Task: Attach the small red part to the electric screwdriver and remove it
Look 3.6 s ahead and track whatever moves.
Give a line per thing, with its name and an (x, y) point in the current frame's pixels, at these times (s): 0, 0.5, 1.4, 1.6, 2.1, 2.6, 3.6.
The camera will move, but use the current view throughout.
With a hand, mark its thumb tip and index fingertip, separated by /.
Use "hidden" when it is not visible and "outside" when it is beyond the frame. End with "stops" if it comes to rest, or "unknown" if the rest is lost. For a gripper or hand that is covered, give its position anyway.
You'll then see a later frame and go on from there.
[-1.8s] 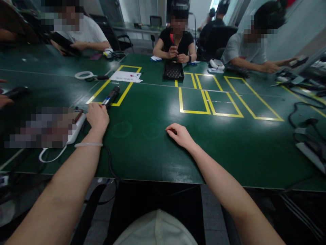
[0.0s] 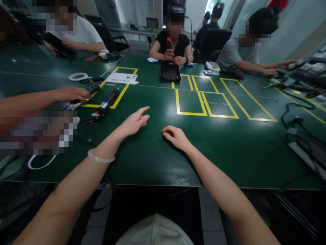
left hand: (148, 117)/(149, 108) (164, 134)/(167, 125) (163, 133)/(161, 132) stops

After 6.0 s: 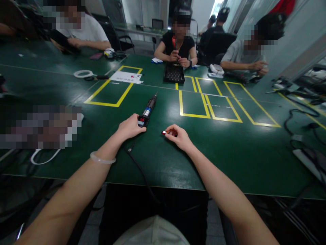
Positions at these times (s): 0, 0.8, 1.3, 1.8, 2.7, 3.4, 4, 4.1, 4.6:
black and blue corded electric screwdriver: (148, 112) (168, 121) (168, 121) (168, 120) (114, 101) (111, 101) stops
small red part: (164, 133) (164, 135) (163, 133) (162, 132) (110, 114) (108, 111) (133, 114) (144, 122) (160, 137)
left hand: (145, 128)/(139, 118) (160, 138)/(160, 124) (165, 136)/(161, 124) (164, 135)/(160, 125) (118, 114)/(106, 110) (112, 110)/(105, 111) (132, 109)/(134, 108) (145, 116)/(147, 111) (162, 131)/(164, 130)

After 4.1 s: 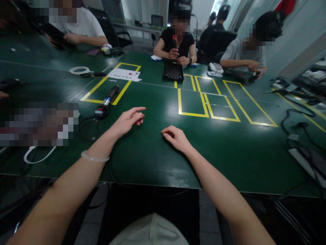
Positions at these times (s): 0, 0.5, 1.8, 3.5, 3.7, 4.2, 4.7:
black and blue corded electric screwdriver: (108, 100) (108, 100) (108, 100) (112, 101) (122, 103) (158, 115) (166, 122)
small red part: (141, 120) (158, 135) (161, 133) (160, 133) (160, 133) (161, 132) (164, 133)
left hand: (142, 114)/(145, 110) (159, 130)/(161, 129) (160, 132)/(159, 129) (117, 117)/(106, 115) (124, 118)/(114, 116) (152, 130)/(147, 124) (159, 137)/(156, 130)
right hand: (164, 134)/(162, 134) (159, 139)/(159, 135) (161, 137)/(161, 133) (162, 136)/(162, 133) (161, 136)/(162, 133) (163, 135)/(164, 133) (165, 135)/(166, 134)

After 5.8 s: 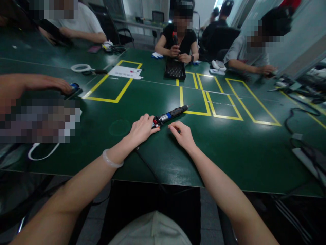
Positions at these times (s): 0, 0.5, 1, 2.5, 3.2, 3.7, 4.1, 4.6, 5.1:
black and blue corded electric screwdriver: (167, 117) (134, 104) (119, 99) (119, 99) (119, 99) (119, 99) (119, 100) (122, 99) (137, 104)
small red part: (157, 126) (126, 113) (116, 109) (162, 132) stops
left hand: (159, 129)/(154, 121) (132, 114)/(122, 110) (120, 108)/(113, 105) (163, 134)/(162, 132) (160, 126)/(159, 126) (123, 110)/(109, 104) (121, 113)/(111, 108) (122, 115)/(111, 110) (135, 119)/(128, 111)
right hand: (170, 127)/(169, 129) (170, 128)/(168, 131) (169, 129)/(167, 132) (164, 133)/(164, 130) stops

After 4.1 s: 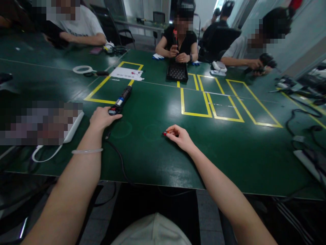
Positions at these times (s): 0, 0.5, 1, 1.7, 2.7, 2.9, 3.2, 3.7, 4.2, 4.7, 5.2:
black and blue corded electric screwdriver: (121, 101) (123, 101) (138, 105) (168, 119) (170, 119) (170, 119) (159, 117) (123, 102) (118, 101) (122, 101) (122, 101)
small red part: (165, 134) (165, 133) (164, 133) (165, 131) (161, 131) (159, 130) (146, 125) (115, 113) (110, 110) (119, 103) (162, 137)
left hand: (123, 115)/(113, 109) (123, 117)/(112, 111) (136, 121)/(129, 112) (160, 136)/(157, 125) (163, 133)/(157, 125) (159, 132)/(155, 123) (147, 127)/(145, 117) (117, 115)/(109, 109) (114, 111)/(108, 109) (123, 107)/(122, 105) (164, 133)/(168, 126)

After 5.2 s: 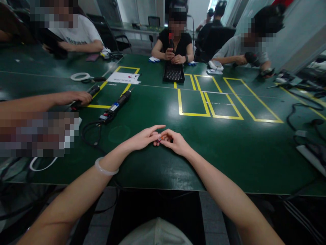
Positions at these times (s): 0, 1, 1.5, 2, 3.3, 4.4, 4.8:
black and blue corded electric screwdriver: (116, 106) (116, 106) (116, 106) hidden (165, 125) (167, 124) (164, 123)
small red part: (159, 140) (162, 135) (161, 136) (161, 137) (163, 137) (162, 136) (154, 132)
left hand: (162, 135)/(166, 128) (161, 138)/(161, 136) (125, 115)/(115, 107) unknown

